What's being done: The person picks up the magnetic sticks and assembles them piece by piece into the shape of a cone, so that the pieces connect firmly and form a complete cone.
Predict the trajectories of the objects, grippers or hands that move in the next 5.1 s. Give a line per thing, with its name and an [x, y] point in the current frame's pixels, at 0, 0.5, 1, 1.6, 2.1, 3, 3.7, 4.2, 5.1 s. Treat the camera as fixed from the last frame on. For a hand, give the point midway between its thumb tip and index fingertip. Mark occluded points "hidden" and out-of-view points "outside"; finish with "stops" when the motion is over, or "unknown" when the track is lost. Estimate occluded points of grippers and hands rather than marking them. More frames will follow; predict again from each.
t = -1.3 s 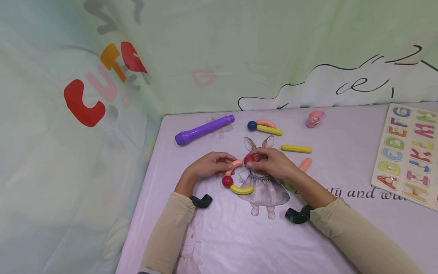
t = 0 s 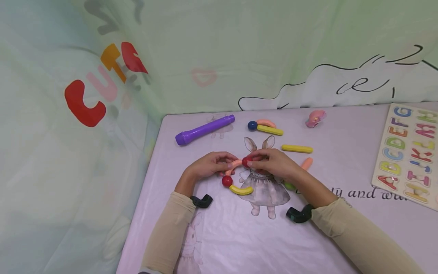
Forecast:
red magnetic ball: [246, 161] [243, 162] [237, 157] stops
curved pink magnetic stick: [232, 166] [230, 168] [226, 169] [226, 170] [226, 170] [226, 170] [226, 170] stops
curved yellow magnetic stick: [242, 191] [241, 193] [246, 187] stops
blue magnetic ball: [253, 126] [253, 126] [253, 126] [253, 126] [253, 126] [253, 126] [250, 127] [251, 134] [251, 134]
straight yellow magnetic stick: [270, 130] [270, 130] [270, 130] [270, 130] [270, 130] [270, 130] [261, 129] [263, 131] [267, 129]
right hand: [257, 161] [255, 164] [259, 160] [275, 133] [277, 118] [274, 123] [274, 125] [274, 123] [275, 120]

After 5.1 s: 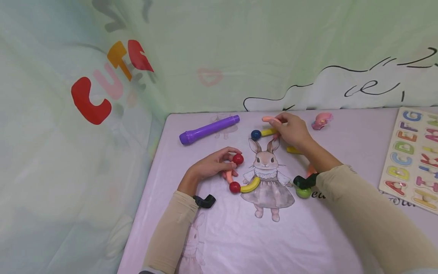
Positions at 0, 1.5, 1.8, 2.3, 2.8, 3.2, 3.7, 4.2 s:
curved pink magnetic stick: [272, 119] [261, 151] [260, 155] [257, 159] [255, 160] [253, 160] stops
right hand: [281, 122] [272, 153] [270, 158] [268, 162] [265, 162] stops

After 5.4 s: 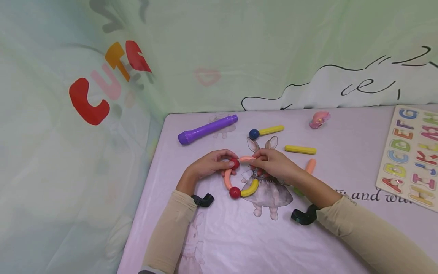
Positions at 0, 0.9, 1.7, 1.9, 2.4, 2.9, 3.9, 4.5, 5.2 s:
red magnetic ball: [235, 164] [232, 168] [230, 175] [230, 175] [230, 175] [230, 178] stops
red magnetic ball: [235, 193] [240, 196] [249, 199] [248, 199] [252, 197] [258, 189] stops
curved pink magnetic stick: [227, 179] [228, 184] [234, 193] [234, 193] [235, 193] [242, 192] stops
curved yellow magnetic stick: [252, 190] [254, 188] [260, 187] [259, 188] [260, 184] [263, 176] [262, 173] stops
curved pink magnetic stick: [249, 159] [245, 159] [239, 161] [239, 161] [239, 161] [237, 161] stops
right hand: [260, 162] [259, 162] [262, 170] [263, 174] [263, 172] [265, 166] [264, 165] [264, 166] [265, 156]

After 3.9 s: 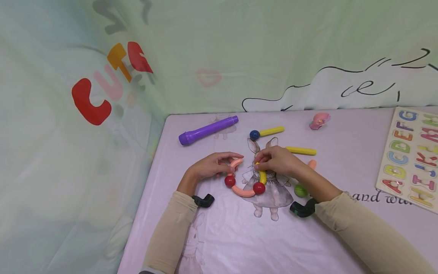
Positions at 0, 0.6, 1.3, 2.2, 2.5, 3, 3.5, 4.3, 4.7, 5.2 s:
straight yellow magnetic stick: [272, 131] [272, 131] [272, 131] [272, 131] [272, 131] [264, 135] [273, 133] stops
right hand: [265, 166] [265, 166] [266, 157] [263, 132] [262, 133] [261, 136] [262, 137] [261, 135] [262, 132] [263, 131]

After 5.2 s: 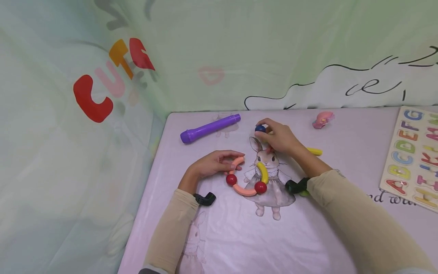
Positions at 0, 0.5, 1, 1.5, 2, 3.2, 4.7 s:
blue magnetic ball: [260, 129] [259, 133] [258, 143] [257, 149] [257, 150] stops
right hand: [266, 130] [265, 135] [263, 144] [262, 149] [262, 151] stops

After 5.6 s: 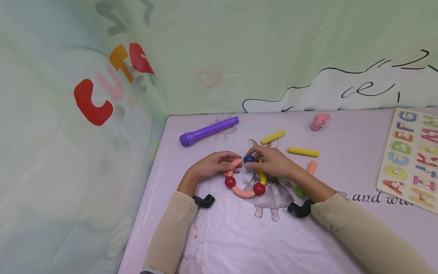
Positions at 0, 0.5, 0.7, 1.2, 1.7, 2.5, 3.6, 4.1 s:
red magnetic ball: [230, 182] [230, 182] [230, 182] [230, 181] [237, 188] stops
red magnetic ball: [259, 189] [259, 189] [259, 189] [259, 188] [266, 183] stops
curved pink magnetic stick: [243, 194] [243, 194] [243, 194] [243, 193] [253, 195] stops
curved yellow magnetic stick: [263, 177] [263, 177] [263, 177] [262, 174] [264, 167] stops
curved pink magnetic stick: [234, 164] [234, 164] [234, 164] [232, 165] [233, 173] stops
right hand: [256, 161] [257, 158] [261, 161] [267, 170] [266, 165] stops

